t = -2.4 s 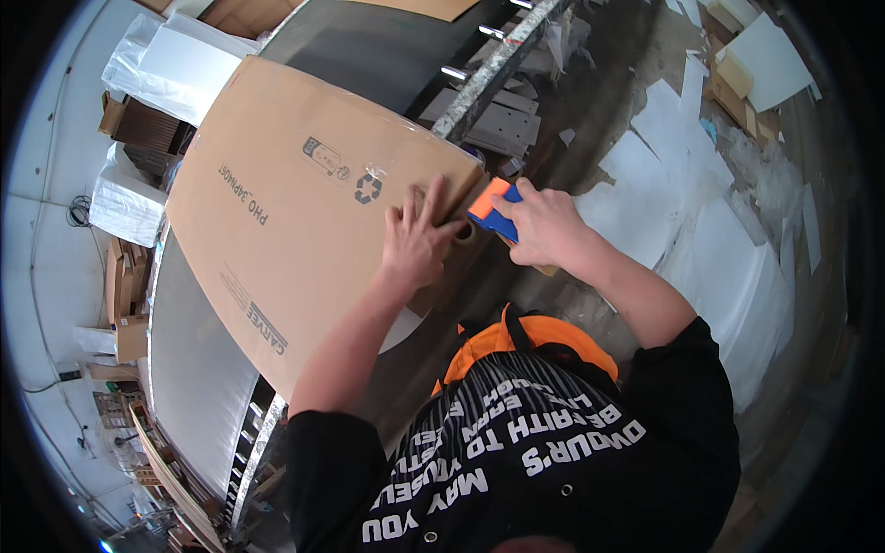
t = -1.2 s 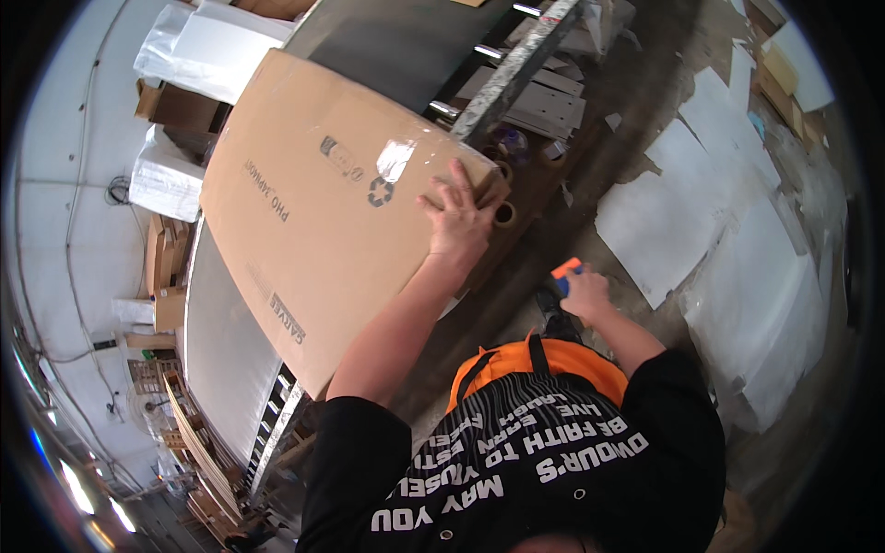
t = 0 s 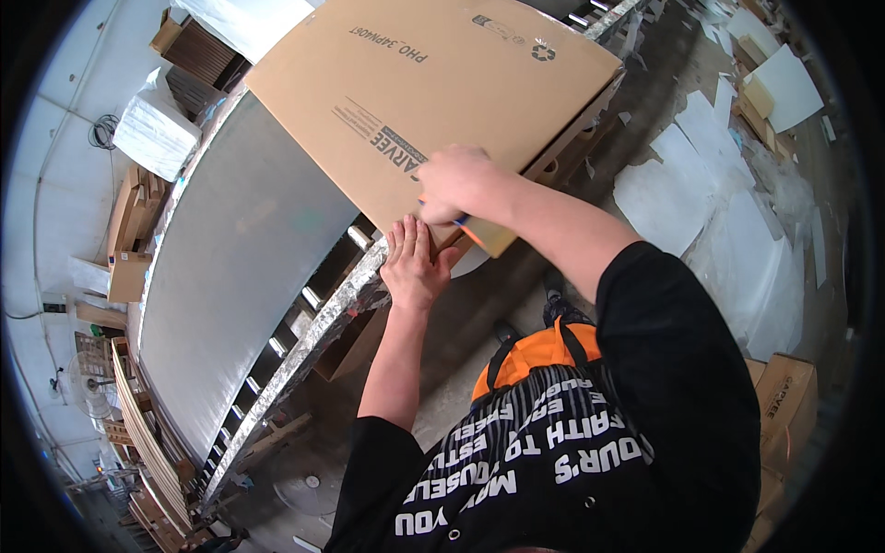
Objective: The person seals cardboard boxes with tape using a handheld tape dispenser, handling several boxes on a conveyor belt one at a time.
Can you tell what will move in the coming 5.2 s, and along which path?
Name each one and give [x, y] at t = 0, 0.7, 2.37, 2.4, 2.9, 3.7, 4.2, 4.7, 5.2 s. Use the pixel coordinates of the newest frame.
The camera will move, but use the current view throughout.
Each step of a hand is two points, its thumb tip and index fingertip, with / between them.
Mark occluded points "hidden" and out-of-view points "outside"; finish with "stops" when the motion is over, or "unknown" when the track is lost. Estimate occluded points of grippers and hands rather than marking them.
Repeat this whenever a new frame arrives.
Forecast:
blue and orange tape dispenser: [478, 229] [539, 289] [527, 208] [520, 216] [359, 384] [382, 366] [349, 359] [382, 369] [359, 361]
left hand: [446, 250]/[418, 223] [429, 268]/[401, 238] [566, 135]/[571, 133] [560, 141]/[564, 138] [415, 304]/[424, 285] [368, 316]/[411, 291] [371, 330]/[406, 298] [366, 319]/[399, 300] [361, 331]/[393, 311]
right hand: [445, 211]/[446, 203] [544, 286]/[526, 266] [545, 213]/[543, 181] [537, 221]/[538, 187] [368, 393]/[379, 352] [384, 372]/[393, 335] [350, 366]/[366, 330] [387, 373]/[394, 339] [363, 374]/[377, 337]

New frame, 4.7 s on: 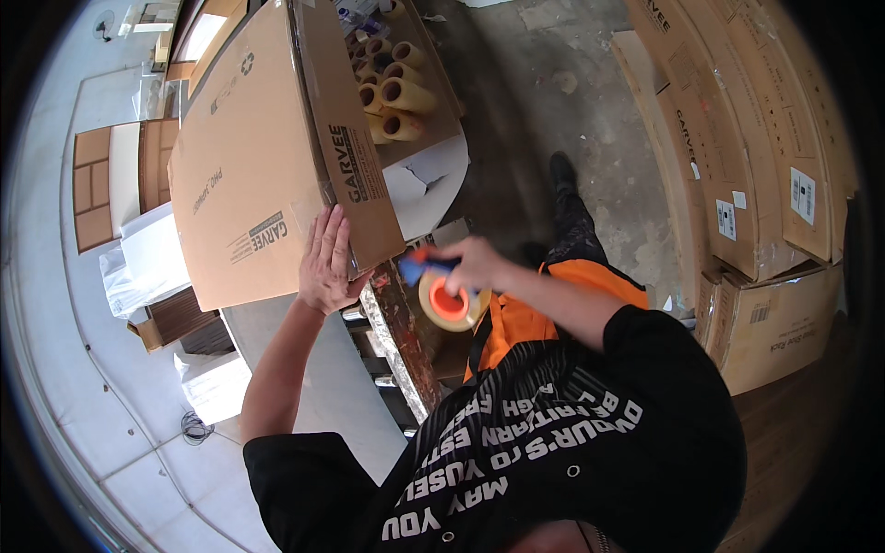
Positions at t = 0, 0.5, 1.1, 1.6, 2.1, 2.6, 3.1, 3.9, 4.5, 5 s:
blue and orange tape dispenser: [445, 289] [422, 306] [437, 326] [460, 347] [442, 320] [537, 257] [634, 184] [457, 15] [323, 27] [392, 76]
large flat cardboard box: [274, 163] [274, 163] [274, 163] [274, 163] [274, 163] [274, 163] [274, 163] [252, 192] [258, 208] [258, 208]
left hand: [372, 265]/[346, 214] [378, 278]/[353, 226] [376, 285]/[365, 242] [380, 292]/[367, 249] [385, 303]/[372, 259] [398, 307]/[393, 262] [357, 152]/[353, 133] [322, 17]/[310, 37] [346, 21]/[278, 54] [346, 56]/[281, 56]
right hand: [450, 287]/[425, 256] [434, 311]/[414, 272] [450, 340]/[434, 294] [469, 355]/[445, 317] [457, 330]/[435, 287] [402, 349]/[387, 328] [640, 205]/[641, 157] [470, 8]/outside [325, 14]/[307, 43] [402, 59]/[396, 76]

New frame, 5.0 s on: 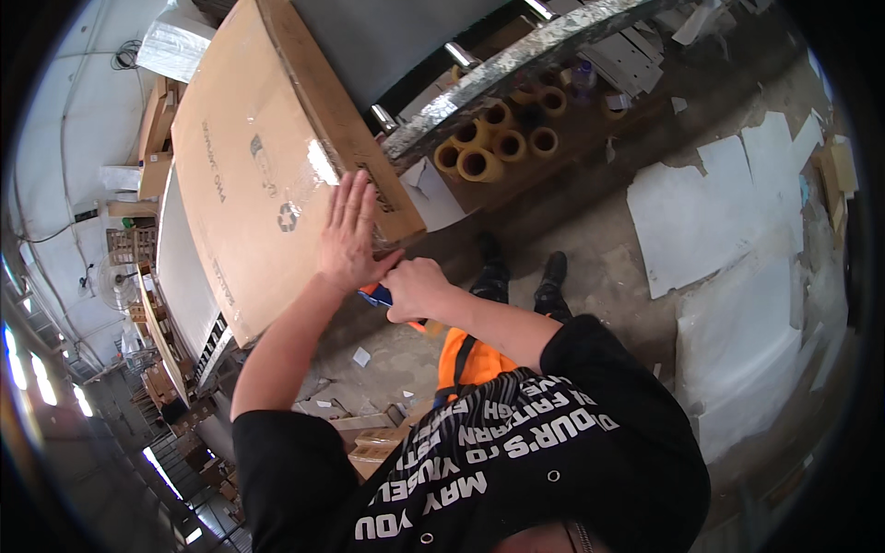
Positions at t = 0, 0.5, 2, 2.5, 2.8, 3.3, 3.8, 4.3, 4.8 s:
blue and orange tape dispenser: [390, 299] [459, 259] [470, 288] [338, 262] [294, 169] [561, 137] [770, 158] [788, 64] hidden
large flat cardboard box: [265, 173] [265, 173] [265, 173] [228, 189] [201, 168] [227, 22] stops
left hand: [397, 253]/[370, 185] [384, 251]/[364, 191] [390, 272]/[381, 245] [301, 270]/[302, 262] [275, 192]/[269, 190] [407, 84]/[401, 71] outside outside outside
right hand: [404, 309]/[397, 293] [468, 258]/[442, 225] [496, 295]/[477, 241] [353, 266]/[345, 210] [300, 168]/[305, 138] [569, 158]/[578, 126] [758, 174]/[763, 173] [783, 85]/[783, 80] unknown

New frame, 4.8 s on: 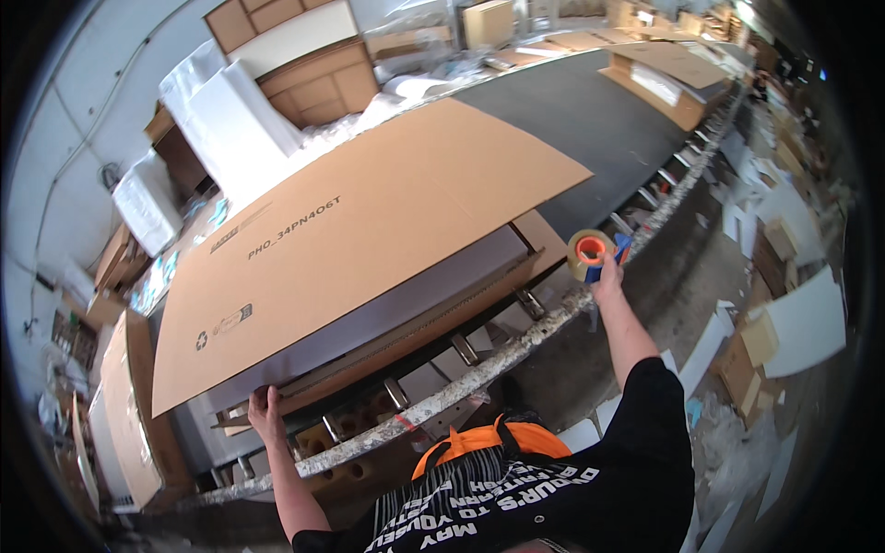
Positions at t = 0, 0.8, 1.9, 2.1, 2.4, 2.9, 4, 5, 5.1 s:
blue and orange tape dispenser: [596, 254] [548, 243] stops
large flat cardboard box: [359, 263] [325, 284] [351, 293] [347, 291] [312, 301] [302, 300] [356, 272] [369, 270] [379, 265]
left hand: [267, 391]/[265, 391] [209, 382]/[186, 387] [260, 396]/[243, 382] [265, 393]/[251, 382] [270, 395]/[254, 380] [312, 410]/[276, 383] [350, 383]/[345, 335] [276, 181]/[266, 182] [289, 180]/[277, 179]
right hand: [593, 255]/[596, 249] [480, 238]/[493, 204] [431, 313]/[435, 279] [428, 310]/[430, 278] [394, 363]/[384, 345] [412, 354]/[399, 331] [423, 306]/[426, 292] [410, 276]/[412, 267] [412, 276]/[415, 271]

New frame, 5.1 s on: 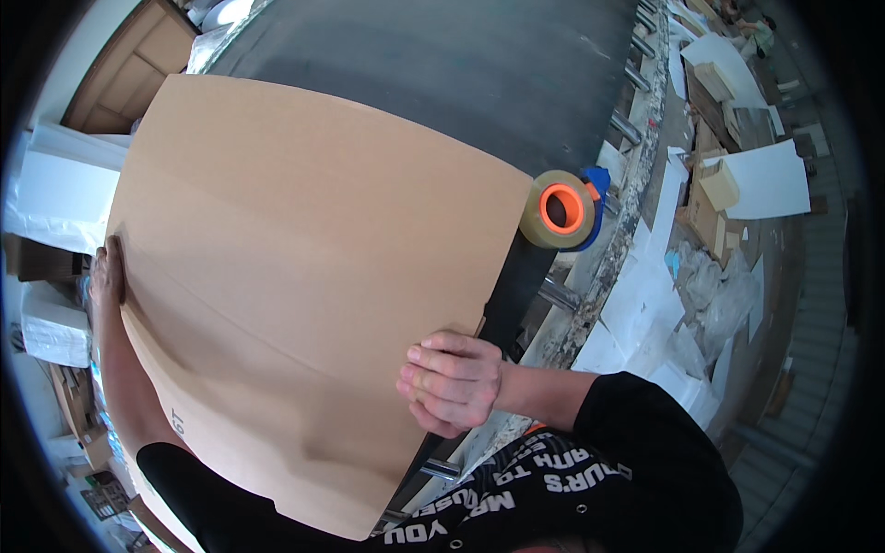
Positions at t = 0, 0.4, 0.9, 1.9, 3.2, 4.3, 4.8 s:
blue and orange tape dispenser: [564, 209] [564, 209] [526, 211] [493, 439] [391, 551] [470, 538] [274, 525]
large flat cardboard box: [297, 297] [259, 363] [233, 396] [237, 454] [236, 339] stops
left hand: [113, 251]/[103, 255] [417, 453]/[336, 398] [398, 438]/[337, 398] [375, 444]/[328, 421] [351, 531]/[314, 527] outside outside
right hand: [414, 395]/[412, 383] [401, 406]/[402, 400] [525, 224]/[541, 204] [488, 436]/[470, 411] [388, 548]/[371, 524] [482, 547]/[445, 519] [264, 528]/[231, 512]

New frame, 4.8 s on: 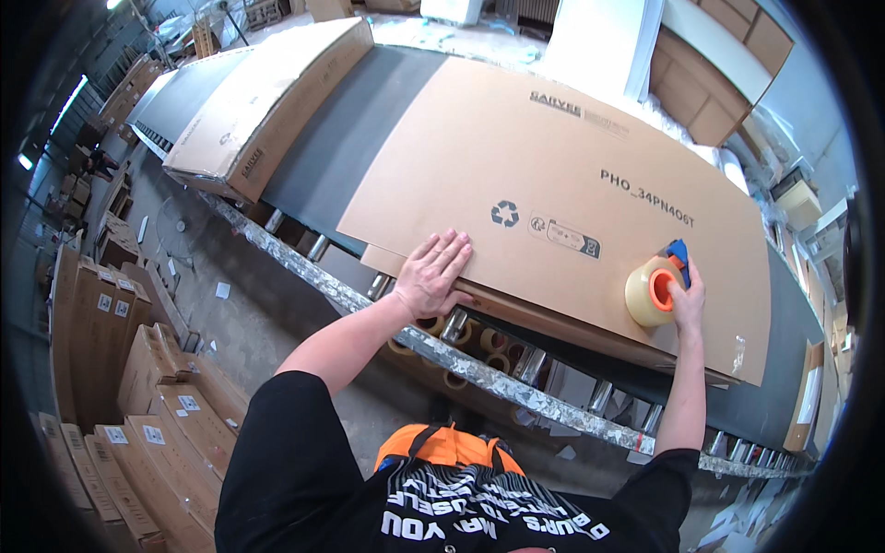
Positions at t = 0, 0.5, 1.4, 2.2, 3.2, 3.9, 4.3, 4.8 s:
blue and orange tape dispenser: [658, 286] [644, 265] [648, 263] [495, 233] [421, 294] [499, 361] [507, 373] [541, 310]
left hand: [467, 296]/[467, 245] [445, 290]/[452, 240] [432, 280]/[447, 249] [449, 280]/[454, 250] [412, 268]/[419, 227] [451, 264]/[457, 254] [483, 320]/[483, 326] [349, 224]/[341, 227]
right hand: [673, 281]/[680, 255] [658, 270]/[654, 247] [652, 268]/[679, 270] [494, 221]/[500, 211] [404, 314]/[422, 306] [503, 395]/[505, 350] [533, 405]/[499, 370] [567, 344]/[537, 306]

